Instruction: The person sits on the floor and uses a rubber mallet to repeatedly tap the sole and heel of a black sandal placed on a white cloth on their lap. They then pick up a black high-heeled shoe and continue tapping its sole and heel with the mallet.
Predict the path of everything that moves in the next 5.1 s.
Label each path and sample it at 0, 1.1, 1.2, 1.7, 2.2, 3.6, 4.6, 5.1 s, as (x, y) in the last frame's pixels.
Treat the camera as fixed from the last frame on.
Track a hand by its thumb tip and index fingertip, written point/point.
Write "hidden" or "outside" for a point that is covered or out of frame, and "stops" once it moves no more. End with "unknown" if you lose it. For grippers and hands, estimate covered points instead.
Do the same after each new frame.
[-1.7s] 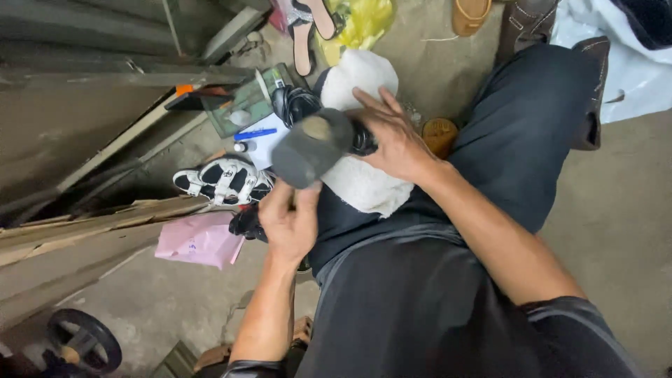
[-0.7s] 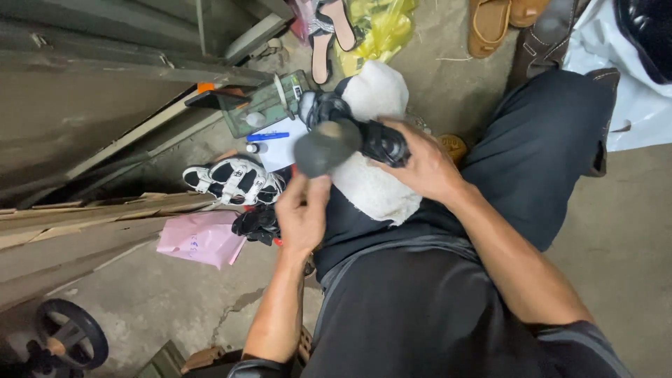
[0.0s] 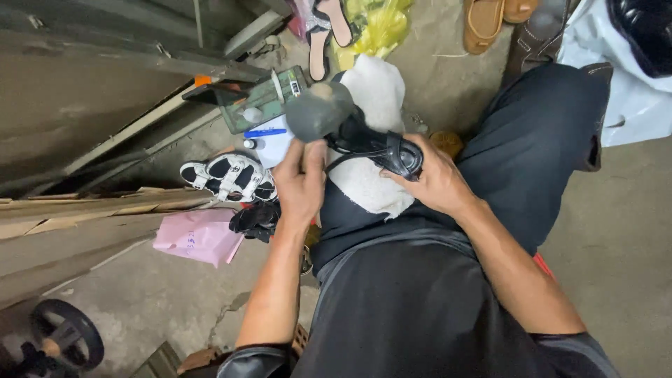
rubber mallet with wooden handle: (318, 113) (311, 108) (319, 117) (323, 141) (307, 157) (327, 111) (339, 141) (291, 119)
black heeled sandal: (370, 142) (396, 149) (394, 148) (387, 146) (372, 129) (380, 137) (364, 130) (334, 118)
left hand: (326, 145)/(327, 147) (319, 138)/(315, 125) (318, 143)/(315, 130) (320, 167)/(321, 160) (315, 181)/(316, 192) (323, 148)/(330, 149) (334, 162)/(340, 157) (294, 156)/(302, 152)
right hand: (384, 174)/(396, 143) (414, 183)/(427, 148) (414, 185)/(428, 149) (404, 180)/(419, 137) (388, 167)/(405, 131) (387, 174)/(398, 137) (389, 179)/(396, 142) (359, 167)/(343, 142)

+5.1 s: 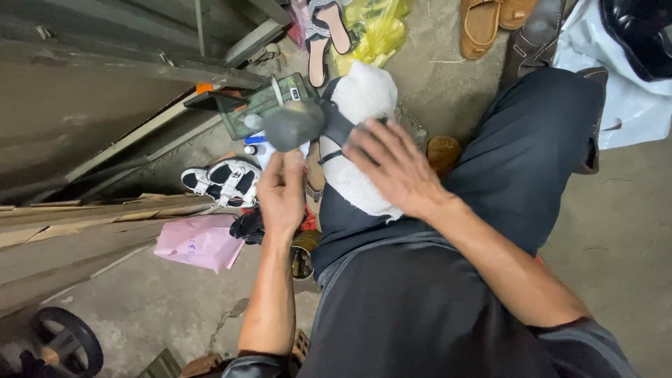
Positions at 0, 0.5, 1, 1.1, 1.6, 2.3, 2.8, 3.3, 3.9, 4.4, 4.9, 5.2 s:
rubber mallet with wooden handle: (293, 125) (312, 137) (340, 145) (336, 153) (330, 133) (259, 143) (317, 135) (317, 127) (325, 142) (304, 149) (287, 163) (316, 183)
black heeled sandal: (336, 124) (345, 115) (349, 111) (348, 112) (360, 113) (380, 130) (399, 131) (389, 135) (372, 115) (352, 132) (328, 161) (315, 168)
left hand: (296, 161)/(304, 157) (309, 165)/(315, 158) (334, 169)/(332, 168) (331, 177)/(331, 174) (324, 167)/(323, 158) (281, 177)/(297, 185) (314, 163)/(320, 161) (310, 154)/(316, 153) (314, 171)/(319, 162) (294, 183)/(296, 189) (282, 189)/(286, 182) (303, 201)/(305, 196)
right hand: (360, 172)/(345, 147) (365, 157)/(377, 125) (370, 158)/(384, 124) (371, 157)/(385, 123) (369, 155)/(382, 113) (406, 174)/(411, 127) (424, 169)/(421, 126) (413, 161)/(407, 121) (391, 107)/(405, 76) (386, 112)/(395, 77) (382, 127)/(440, 100) (387, 154)/(405, 142)

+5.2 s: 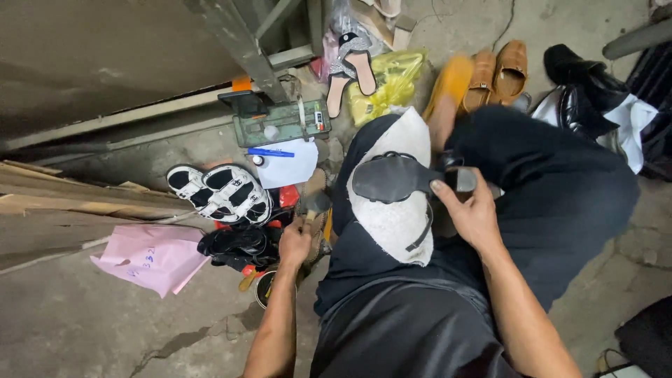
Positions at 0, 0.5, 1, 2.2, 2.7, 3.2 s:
rubber mallet with wooden handle: (315, 204) (323, 174) (328, 167) (329, 152) (329, 152) hidden
black heeled sandal: (407, 177) (428, 161) (460, 117) (263, 215) (256, 223) (297, 167)
left hand: (306, 219)/(305, 215) (327, 198)/(322, 186) (326, 183)/(325, 177) (260, 245)/(241, 227) (245, 244)/(237, 231) (362, 87)/(360, 92)
right hand: (435, 182)/(448, 174) (438, 173)/(430, 185) (445, 156)/(434, 167) (524, 158)/(526, 152) (502, 157)/(515, 145) (510, 148)/(527, 132)

